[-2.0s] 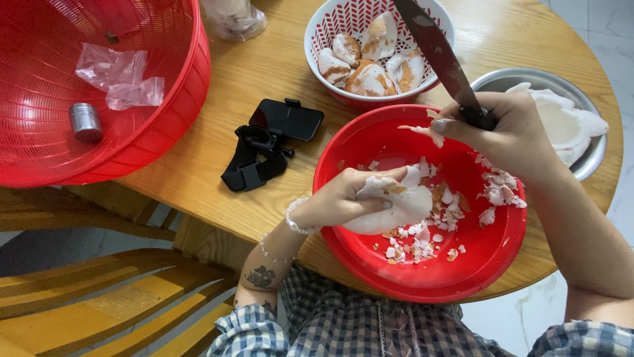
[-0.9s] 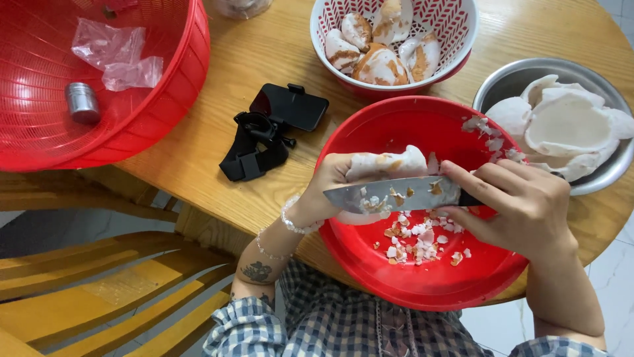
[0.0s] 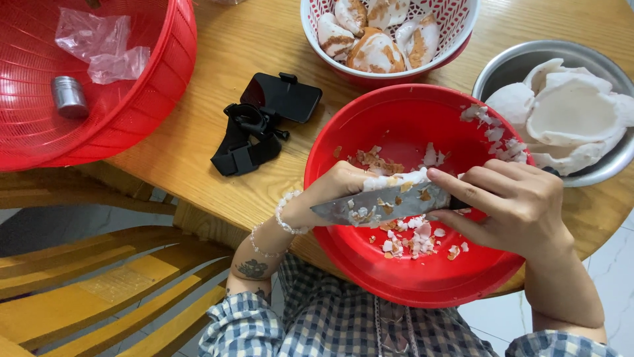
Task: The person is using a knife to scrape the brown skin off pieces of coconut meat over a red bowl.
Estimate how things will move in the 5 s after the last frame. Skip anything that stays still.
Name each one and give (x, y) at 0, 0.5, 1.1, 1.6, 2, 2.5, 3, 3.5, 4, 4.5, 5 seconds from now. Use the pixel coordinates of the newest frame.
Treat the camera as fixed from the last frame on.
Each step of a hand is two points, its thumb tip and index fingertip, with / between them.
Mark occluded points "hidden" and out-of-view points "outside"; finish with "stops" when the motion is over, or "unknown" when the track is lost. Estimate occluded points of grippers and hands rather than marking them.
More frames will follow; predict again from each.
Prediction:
white peeled coconut piece: (388, 183) (390, 186) (383, 172) (376, 177) (383, 182) (386, 184) (388, 182) (401, 177) (402, 174) (402, 168) (400, 165)
left hand: (382, 218)/(402, 185) (380, 222)/(401, 188) (379, 184)/(390, 159) (381, 197)/(396, 171) (383, 202)/(398, 179) (384, 204)/(401, 183) (388, 214)/(407, 180) (390, 213)/(407, 183) (395, 191)/(418, 176) (395, 194)/(412, 172) (400, 195)/(418, 171)
right hand: (429, 210)/(435, 175) (435, 211)/(439, 177) (441, 209)/(446, 172) (445, 204)/(445, 169) (433, 207)/(432, 174) (434, 212)/(435, 177) (432, 208)/(437, 172) (432, 208)/(435, 175) (435, 210)/(434, 176) (442, 214)/(438, 166) (444, 214)/(438, 163)

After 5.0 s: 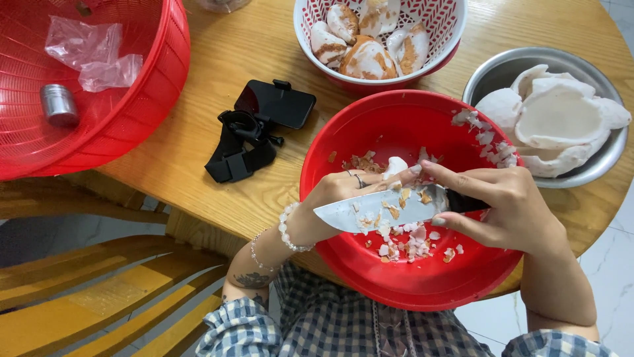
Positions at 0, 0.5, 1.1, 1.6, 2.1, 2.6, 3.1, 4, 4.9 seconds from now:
kitchen knife with black handle: (396, 206) (398, 203) (399, 194) (464, 132) (471, 138) (429, 195) (427, 194) (381, 139) (419, 185)
white peeled coconut piece: (394, 171) (393, 170) (388, 169) (382, 185) (384, 193) (401, 217) (398, 219) (393, 213) (357, 153)
left hand: (395, 200)/(412, 176) (392, 202)/(408, 175) (390, 197)/(414, 174) (384, 188)/(385, 147) (375, 191)/(385, 151) (387, 213)/(411, 188) (387, 215)/(416, 179) (381, 259)/(400, 222) (356, 161)/(363, 138)
right hand: (438, 217)/(431, 168) (438, 214)/(428, 162) (440, 208)/(428, 155) (496, 171)/(462, 135) (452, 195)/(444, 178) (438, 231)/(429, 208) (439, 223)/(430, 205) (410, 189)/(417, 187) (454, 205)/(459, 154)

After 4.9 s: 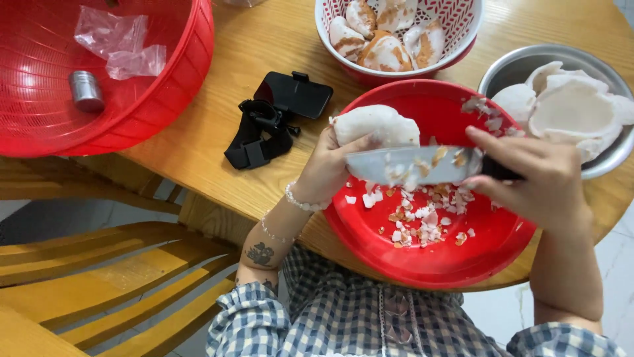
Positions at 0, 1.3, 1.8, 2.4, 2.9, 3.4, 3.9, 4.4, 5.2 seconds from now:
kitchen knife with black handle: (434, 165) (426, 184) (420, 188) (419, 193) (421, 189) (423, 190) (418, 190) (419, 189) (422, 201)
white peeled coconut piece: (376, 132) (389, 146) (400, 153) (401, 161) (397, 162) (397, 163) (404, 154) (409, 158) (385, 130)
left hand: (376, 139)/(383, 118) (390, 155)/(399, 135) (388, 153)/(406, 139) (397, 168)/(412, 168) (397, 172)/(415, 170) (398, 172)/(407, 180) (385, 146)/(407, 143) (394, 158)/(417, 155) (392, 148)/(396, 125)
right hand: (467, 183)/(475, 134) (450, 197)/(478, 143) (445, 195)/(463, 146) (442, 204)/(463, 151) (445, 202)/(470, 143) (445, 204)/(469, 145) (439, 200)/(460, 143) (442, 198)/(471, 146) (446, 207)/(441, 159)

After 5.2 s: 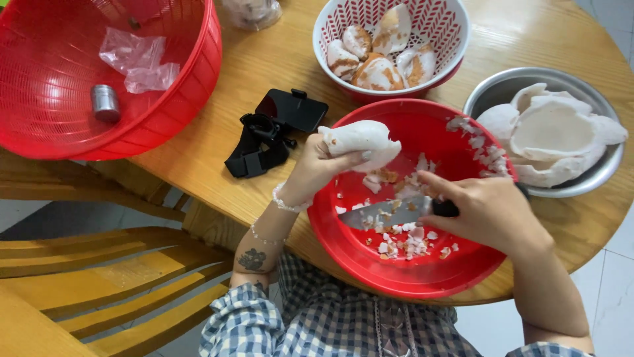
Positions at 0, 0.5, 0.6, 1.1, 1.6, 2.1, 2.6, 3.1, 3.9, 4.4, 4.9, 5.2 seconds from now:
kitchen knife with black handle: (401, 211) (405, 213) (405, 213) (406, 212) (405, 213) (405, 213) (403, 211) (400, 209) (402, 209) (401, 209) (425, 190) (417, 182)
white peeled coconut piece: (363, 143) (373, 153) (365, 155) (414, 118) (558, 113) (548, 121) stops
large coconut piece with brown skin: (377, 74) (377, 74) (377, 74) (377, 74) (377, 74) (377, 74) (377, 74) (392, 58) (381, 29) (369, 18) (370, 87) (372, 126)
left hand: (367, 160)/(372, 138) (377, 160)/(370, 150) (376, 162)/(366, 151) (432, 112)/(413, 110) (568, 90)/(556, 84) (430, 43)/(420, 40) (394, 86)/(381, 64) (400, 76)/(385, 55) (393, 15)/(387, 24) outside (359, 87)/(370, 62) (367, 122)/(373, 101)
right hand: (424, 218)/(419, 172) (422, 222)/(417, 180) (423, 224)/(417, 180) (418, 225)/(415, 178) (419, 225)/(409, 179) (418, 227)/(413, 180) (420, 228)/(411, 180) (419, 225)/(408, 178) (421, 224)/(409, 178) (421, 223)/(409, 178) (450, 206)/(455, 160) (442, 191)/(455, 150)

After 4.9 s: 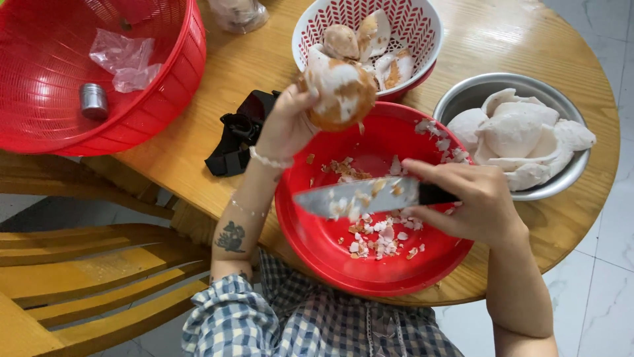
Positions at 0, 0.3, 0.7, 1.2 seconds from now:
kitchen knife with black handle: (381, 194) (375, 187) (368, 190) (359, 204)
large coconut piece with brown skin: (339, 94) (337, 130) (338, 148) (338, 157)
left hand: (319, 95)/(334, 71) (327, 128)/(338, 108) (330, 144)/(344, 126) (331, 153)/(347, 140)
right hand: (406, 210)/(408, 167) (399, 196)/(410, 156) (391, 200)/(400, 168) (387, 209)/(395, 180)

